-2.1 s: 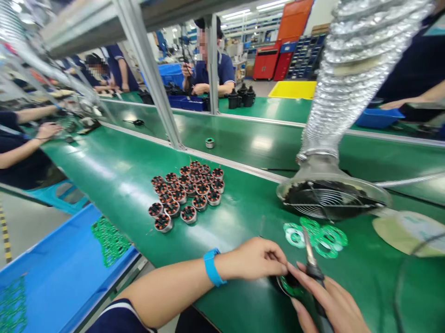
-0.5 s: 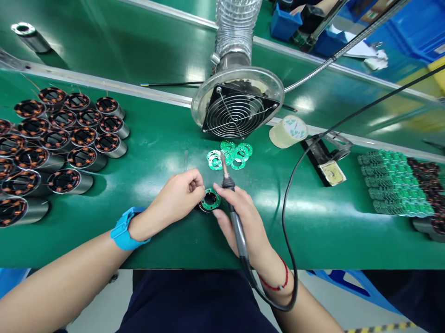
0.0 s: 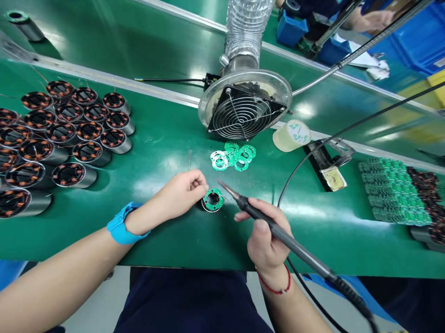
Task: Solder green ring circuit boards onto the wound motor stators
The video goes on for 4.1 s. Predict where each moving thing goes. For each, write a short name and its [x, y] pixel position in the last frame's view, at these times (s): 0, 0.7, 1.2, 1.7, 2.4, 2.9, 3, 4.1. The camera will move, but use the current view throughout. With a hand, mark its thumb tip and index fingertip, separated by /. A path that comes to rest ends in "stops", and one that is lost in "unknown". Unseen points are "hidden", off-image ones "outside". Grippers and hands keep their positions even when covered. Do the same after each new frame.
soldering iron: [278, 233] [270, 233] [234, 214] [236, 212] [271, 229] [289, 241] [290, 241] [234, 216]
left hand: [206, 187]/[203, 192] [205, 186]/[204, 191] [206, 203]/[206, 197] [213, 194]/[210, 195] [210, 186]/[210, 194] [210, 186]/[211, 194] [210, 187]/[210, 195] [211, 195]/[212, 199]
right hand: [255, 218]/[248, 200] [245, 210]/[248, 186] [219, 206]/[215, 185] [214, 209]/[218, 189] [245, 208]/[249, 190] [255, 223]/[246, 211] [255, 225]/[248, 211] [214, 211]/[216, 185]

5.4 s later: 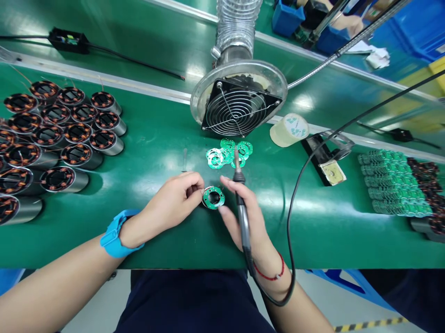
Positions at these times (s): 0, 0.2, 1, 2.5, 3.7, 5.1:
soldering iron: [243, 213] [233, 210] [260, 237] [374, 307] hidden hidden
wound motor stator with green ring board: [213, 198] [212, 198] [206, 209] [249, 243] [231, 191] hidden
left hand: [200, 190]/[201, 196] [202, 187]/[202, 187] [224, 210]/[218, 221] [366, 309]/[331, 282] [254, 230]/[238, 188] unknown
right hand: [221, 206]/[225, 183] [213, 208]/[216, 179] [234, 211]/[239, 207] [336, 315]/[379, 295] unknown

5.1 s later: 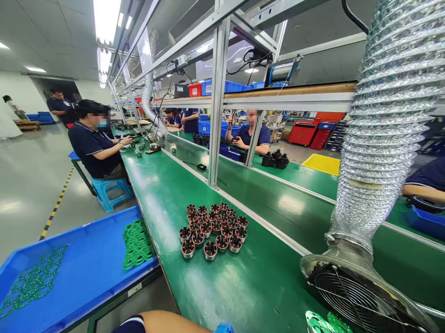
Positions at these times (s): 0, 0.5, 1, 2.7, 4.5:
wound motor stator with green ring board: hidden hidden outside [248, 198] [248, 198]

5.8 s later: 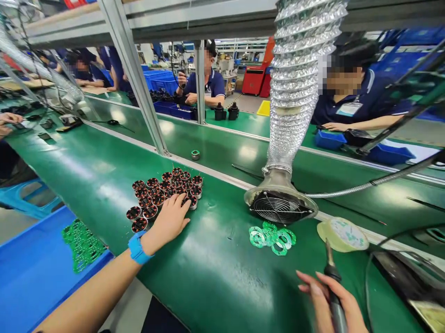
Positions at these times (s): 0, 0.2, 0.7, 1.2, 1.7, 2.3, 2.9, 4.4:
soldering iron: [335, 301] [324, 318] [261, 259] [280, 296] [314, 331] [328, 330] outside [287, 297]
wound motor stator: [191, 201] [199, 219] [222, 248] [235, 273] [236, 255] [236, 255] [236, 256] [242, 272]
green ring circuit board: hidden hidden [261, 240] [259, 253] [259, 253] [259, 253] [259, 253] [253, 272]
left hand: [185, 217]/[191, 204] [202, 222]/[204, 222] [227, 257]/[232, 242] [244, 285]/[247, 268] [244, 263]/[254, 250] [249, 262]/[258, 251] [248, 260]/[259, 252] [247, 278]/[256, 266]
right hand: [310, 285]/[314, 276] [294, 286]/[298, 279] [257, 262]/[256, 243] [264, 281]/[271, 271] [289, 291]/[286, 271] [296, 291]/[285, 286] [296, 293]/[285, 286] [264, 274]/[269, 260]

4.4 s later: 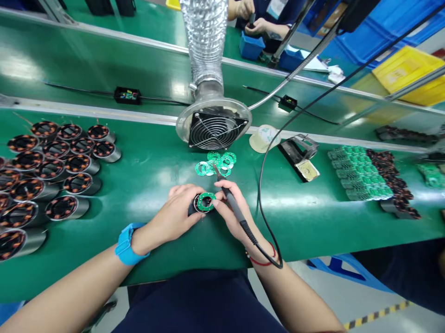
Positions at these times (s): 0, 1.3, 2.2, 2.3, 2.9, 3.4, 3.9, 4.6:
soldering iron: [234, 206] [227, 223] [248, 218] [239, 218] [243, 216] [261, 227] [223, 218] [218, 213]
left hand: [201, 211]/[206, 196] [196, 194]/[196, 198] [196, 194]/[196, 197] [195, 193]/[196, 196] [199, 193]/[197, 197] [200, 193]/[197, 197] [201, 192]/[197, 197] [199, 198]/[197, 201]
right hand: [214, 200]/[215, 186] [211, 207]/[203, 197] [229, 208]/[231, 188] [221, 203]/[221, 183] [224, 205]/[224, 184] [238, 218]/[226, 210] [206, 211]/[202, 192] [201, 214]/[200, 192]

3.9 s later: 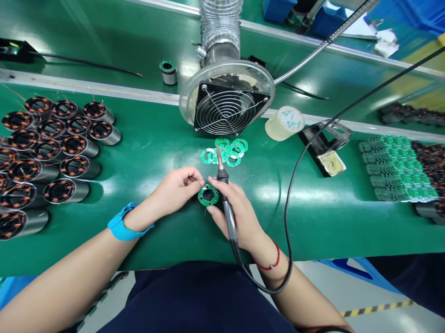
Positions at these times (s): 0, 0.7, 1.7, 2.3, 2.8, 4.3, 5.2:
soldering iron: [229, 213] [224, 207] [271, 234] [225, 209] [225, 208] [235, 213] [227, 209]
left hand: [206, 182]/[202, 187] [203, 188]/[201, 192] [196, 185]/[195, 189] [200, 186]/[200, 185] [205, 190]/[204, 193] [200, 188]/[202, 190] [210, 194]/[210, 187]
right hand: [211, 204]/[206, 182] [204, 206]/[204, 183] [242, 220]/[230, 211] [212, 201]/[202, 181] [204, 208]/[204, 179] [216, 207]/[212, 183] [210, 208]/[212, 181]

